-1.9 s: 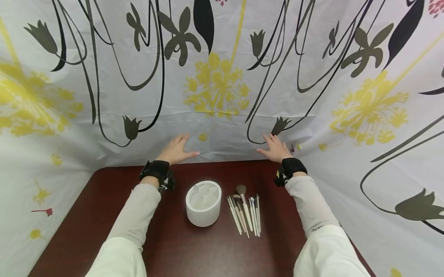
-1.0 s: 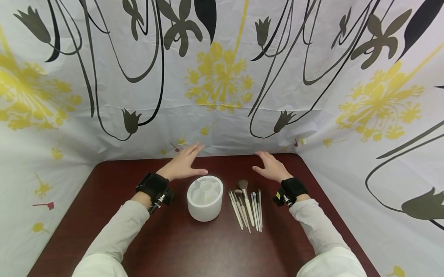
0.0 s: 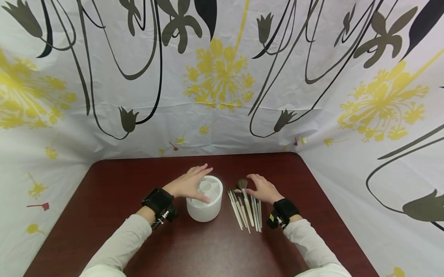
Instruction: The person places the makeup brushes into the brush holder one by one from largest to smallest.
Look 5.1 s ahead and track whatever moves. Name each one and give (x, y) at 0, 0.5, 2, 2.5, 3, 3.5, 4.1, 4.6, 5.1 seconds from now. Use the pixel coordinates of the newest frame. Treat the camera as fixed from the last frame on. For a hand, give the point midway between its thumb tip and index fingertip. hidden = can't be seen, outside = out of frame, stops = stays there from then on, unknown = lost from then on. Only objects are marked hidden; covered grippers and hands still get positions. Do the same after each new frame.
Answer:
large fluffy powder brush: (247, 203) (247, 203) (246, 200) (246, 195) (247, 183) (245, 176) (242, 167) (235, 163) (228, 163)
right hand: (249, 184) (248, 192) (248, 201) (250, 197) (251, 185) (250, 178) (246, 169) (238, 166) (231, 166)

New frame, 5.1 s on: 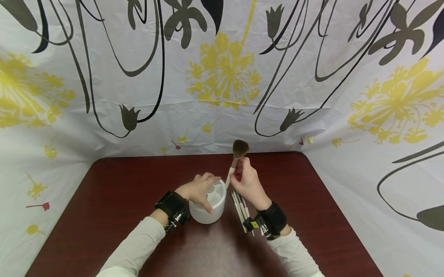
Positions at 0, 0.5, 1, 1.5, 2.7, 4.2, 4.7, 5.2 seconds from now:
large fluffy powder brush: (233, 165) (227, 166) (224, 171) (223, 176) (218, 185) (219, 180) stops
left hand: (220, 196) (220, 195) (220, 195) (220, 195) (219, 195) (217, 193) (212, 191) (215, 188)
right hand: (236, 168) (229, 171) (226, 176) (226, 180) (225, 184) (250, 197) (247, 204) (247, 204)

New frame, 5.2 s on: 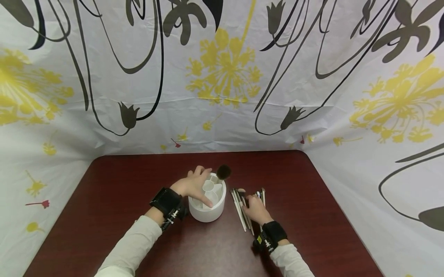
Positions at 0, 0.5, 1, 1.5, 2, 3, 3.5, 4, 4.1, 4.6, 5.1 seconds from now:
makeup brush with round beige bristles: (247, 211) (247, 211) (248, 211) (248, 207) (247, 200) (249, 190) (244, 185) (242, 184) (242, 183) (235, 178) (229, 179)
right hand: (247, 203) (247, 203) (248, 204) (250, 199) (250, 193) (251, 185) (249, 180) (247, 179) (247, 178) (240, 176) (235, 177)

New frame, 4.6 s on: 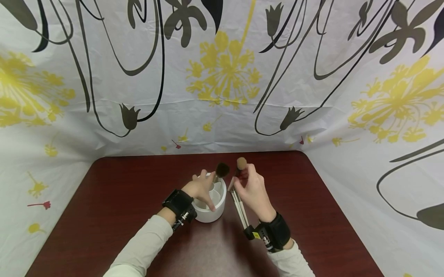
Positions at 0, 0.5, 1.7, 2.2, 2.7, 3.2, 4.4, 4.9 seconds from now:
makeup brush with round beige bristles: (236, 177) (230, 178) (223, 185) (224, 186) (222, 186) (221, 186) (214, 182) (214, 182)
right hand: (241, 175) (235, 177) (229, 185) (228, 185) (226, 187) (226, 188) (249, 191) (244, 201)

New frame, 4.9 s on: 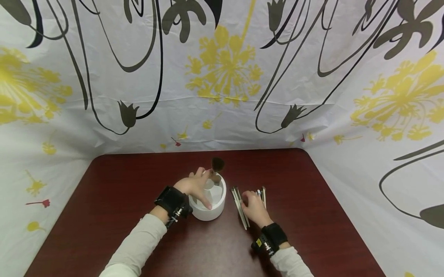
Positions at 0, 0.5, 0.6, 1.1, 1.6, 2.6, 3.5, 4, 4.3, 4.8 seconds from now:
slim makeup brush with small dark bristles: (243, 208) (243, 208) (243, 208) (243, 207) (243, 207) (244, 206) (244, 200) (242, 194) (242, 191) (241, 187)
right hand: (244, 200) (244, 203) (244, 203) (244, 204) (245, 203) (246, 204) (246, 197) (245, 192) (244, 191) (245, 186)

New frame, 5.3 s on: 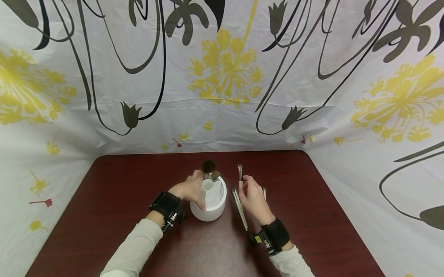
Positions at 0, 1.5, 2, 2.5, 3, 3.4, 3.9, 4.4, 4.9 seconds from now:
slim makeup brush with small dark bristles: (241, 185) (231, 175) (228, 176) (226, 180) (225, 183) (225, 184) (223, 186) stops
right hand: (244, 183) (234, 174) (232, 175) (230, 179) (229, 182) (228, 183) (227, 186) (227, 185) (237, 183)

